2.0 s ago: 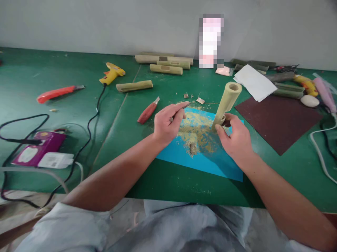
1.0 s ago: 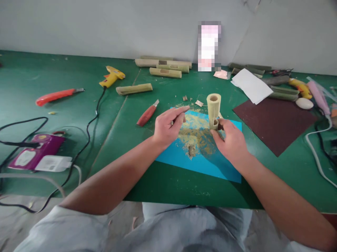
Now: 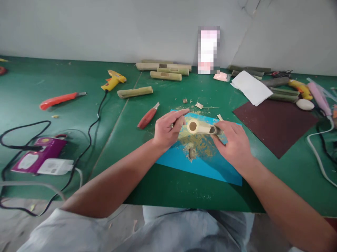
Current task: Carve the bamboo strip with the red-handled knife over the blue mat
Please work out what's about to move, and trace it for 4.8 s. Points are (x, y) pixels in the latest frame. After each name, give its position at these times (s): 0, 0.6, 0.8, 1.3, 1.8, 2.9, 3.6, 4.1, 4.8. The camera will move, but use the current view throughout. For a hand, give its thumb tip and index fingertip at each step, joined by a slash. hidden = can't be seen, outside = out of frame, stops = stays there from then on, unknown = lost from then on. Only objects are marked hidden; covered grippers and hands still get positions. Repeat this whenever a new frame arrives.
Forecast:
folded dark sandpaper strip: (173, 125) (170, 124) (171, 124) (171, 123) (182, 123) (193, 122) stops
left hand: (184, 117)/(189, 111) (180, 116)/(186, 109) (179, 116)/(186, 109) (180, 116)/(186, 109) (188, 121)/(194, 118) (192, 124)/(195, 119) stops
right hand: (214, 134)/(214, 128) (214, 134)/(214, 129) (215, 135)/(214, 129) (215, 136)/(214, 131) (218, 139)/(219, 137) (208, 133)/(211, 134) stops

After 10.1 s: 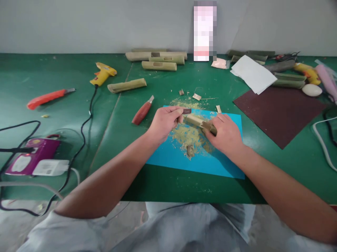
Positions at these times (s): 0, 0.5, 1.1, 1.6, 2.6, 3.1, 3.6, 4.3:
folded dark sandpaper strip: (186, 111) (178, 115) (190, 116) (189, 116) (188, 117) (191, 115) (192, 116) (160, 125)
left hand: (184, 110)/(186, 116) (184, 113)/(188, 115) (188, 118)/(191, 114) (188, 119)/(192, 114) (187, 120)/(191, 115) (187, 119)/(191, 115) (189, 121)/(192, 115) (190, 123)/(193, 118)

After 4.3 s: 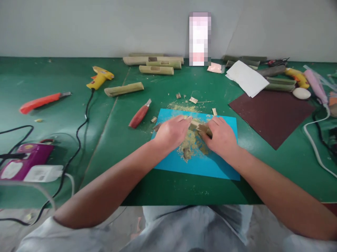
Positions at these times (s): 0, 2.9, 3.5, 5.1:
left hand: (187, 125)/(190, 120) (193, 128)/(196, 126) (192, 131)/(197, 124) (190, 128)/(194, 121)

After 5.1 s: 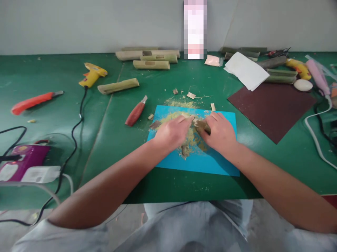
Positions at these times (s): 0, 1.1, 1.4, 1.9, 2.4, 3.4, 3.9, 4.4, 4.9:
folded dark sandpaper strip: (156, 125) (183, 126) (181, 124) (180, 120) (185, 115) (185, 117) (154, 125) stops
left hand: (188, 124)/(192, 118) (185, 122)/(186, 115) (185, 121)/(188, 116) (185, 118)/(188, 116) (187, 120)/(189, 118) (184, 117)/(186, 116) (186, 121)/(189, 119) stops

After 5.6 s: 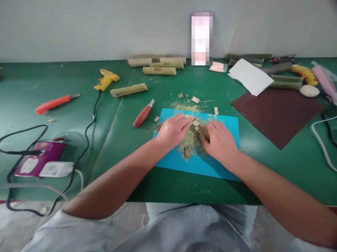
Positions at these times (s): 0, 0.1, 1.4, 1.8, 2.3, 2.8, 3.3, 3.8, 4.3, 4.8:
folded dark sandpaper strip: (160, 126) (160, 127) (184, 118) (186, 117) (187, 119) (188, 116) (185, 119) (189, 116) (183, 120) (189, 116)
left hand: (192, 125)/(195, 122) (193, 127)/(197, 123) (183, 120)/(188, 116) stops

